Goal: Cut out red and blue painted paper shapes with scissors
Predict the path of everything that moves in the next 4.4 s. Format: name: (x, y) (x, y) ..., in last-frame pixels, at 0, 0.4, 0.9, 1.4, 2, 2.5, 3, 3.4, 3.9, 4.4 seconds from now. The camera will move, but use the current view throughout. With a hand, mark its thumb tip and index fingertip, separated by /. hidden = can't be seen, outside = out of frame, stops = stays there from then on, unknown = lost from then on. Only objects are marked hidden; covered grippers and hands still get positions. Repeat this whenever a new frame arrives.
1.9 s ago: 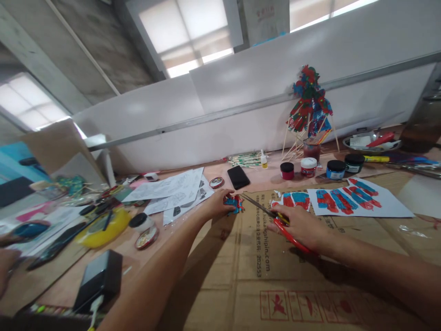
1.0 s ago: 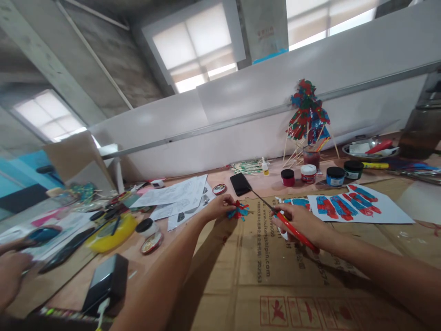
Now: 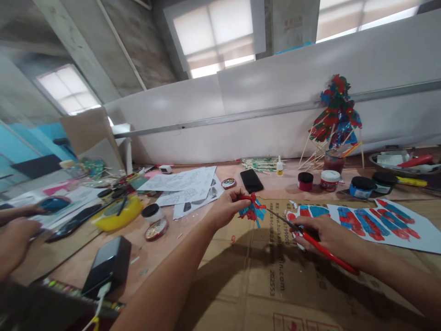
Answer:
red and yellow handled scissors: (303, 234) (303, 234) (305, 233) (304, 233) (302, 231) (301, 231) (300, 227) (302, 222) stops
left hand: (253, 203)/(246, 201) (259, 207)/(251, 200) (258, 207)/(252, 201) (258, 208)/(253, 201) (257, 209)/(255, 201) (258, 210)/(255, 202) (258, 209)/(255, 203) (258, 206)/(252, 199) (259, 210)/(254, 203) (259, 211)/(255, 203)
right hand: (297, 239)/(287, 234) (295, 239)/(287, 229) (297, 239)/(289, 229) (296, 239)/(289, 233) (294, 236)/(288, 233) (296, 238)/(293, 240) (304, 234)/(288, 221) (303, 232)/(289, 218) (309, 230)/(293, 218) (307, 228)/(295, 216)

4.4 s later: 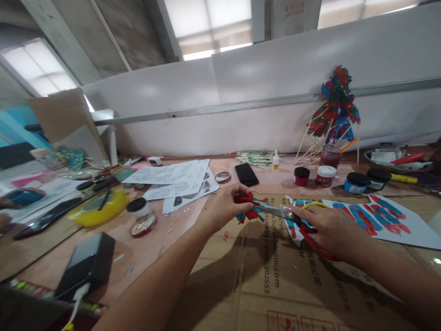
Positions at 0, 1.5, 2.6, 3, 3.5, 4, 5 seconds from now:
left hand: (254, 207)/(251, 198) (258, 212)/(253, 201) (258, 212)/(254, 201) (258, 211)/(253, 200) (259, 210)/(252, 199) (256, 203)/(252, 202) (258, 198)/(252, 199)

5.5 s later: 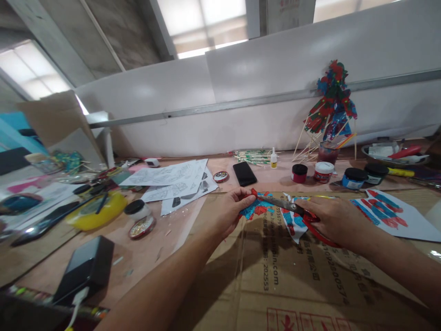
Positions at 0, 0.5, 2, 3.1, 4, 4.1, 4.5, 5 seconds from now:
small red and blue paper cutout: (256, 205) (256, 205) (255, 208) (255, 207) (253, 210) stops
left hand: (258, 198)/(252, 198) (259, 199)/(253, 199) (257, 199)/(251, 194) (256, 201)/(250, 195) (256, 205)/(251, 198) stops

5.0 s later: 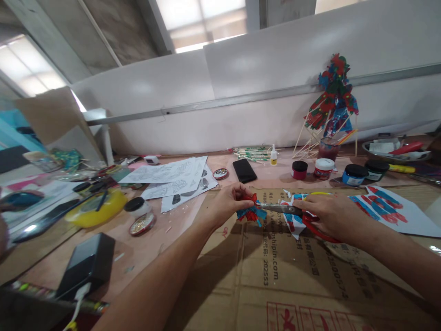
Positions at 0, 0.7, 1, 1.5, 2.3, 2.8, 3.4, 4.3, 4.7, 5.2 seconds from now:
left hand: (256, 205)/(250, 197) (257, 207)/(252, 199) (256, 206)/(251, 199) (256, 203)/(251, 196) (257, 200)/(250, 194) (255, 198)/(249, 191) (255, 197)/(248, 187) (258, 198)/(252, 191) stops

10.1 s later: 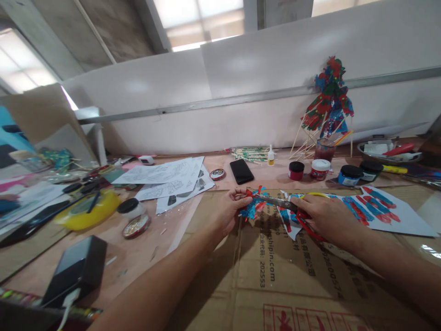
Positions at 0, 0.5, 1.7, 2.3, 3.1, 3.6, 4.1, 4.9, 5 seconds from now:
red and yellow handled scissors: (291, 208) (291, 209) (298, 205) (289, 224) stops
small red and blue paper cutout: (254, 203) (253, 204) (260, 202) (255, 197) (262, 197) stops
left hand: (253, 199)/(247, 194) (255, 200)/(248, 194) (260, 201)/(251, 194) (257, 197)/(251, 194) (257, 195)/(251, 198) stops
right hand: (303, 212)/(292, 204) (303, 211)/(291, 203) (286, 208)/(282, 196) (275, 230)/(281, 239) stops

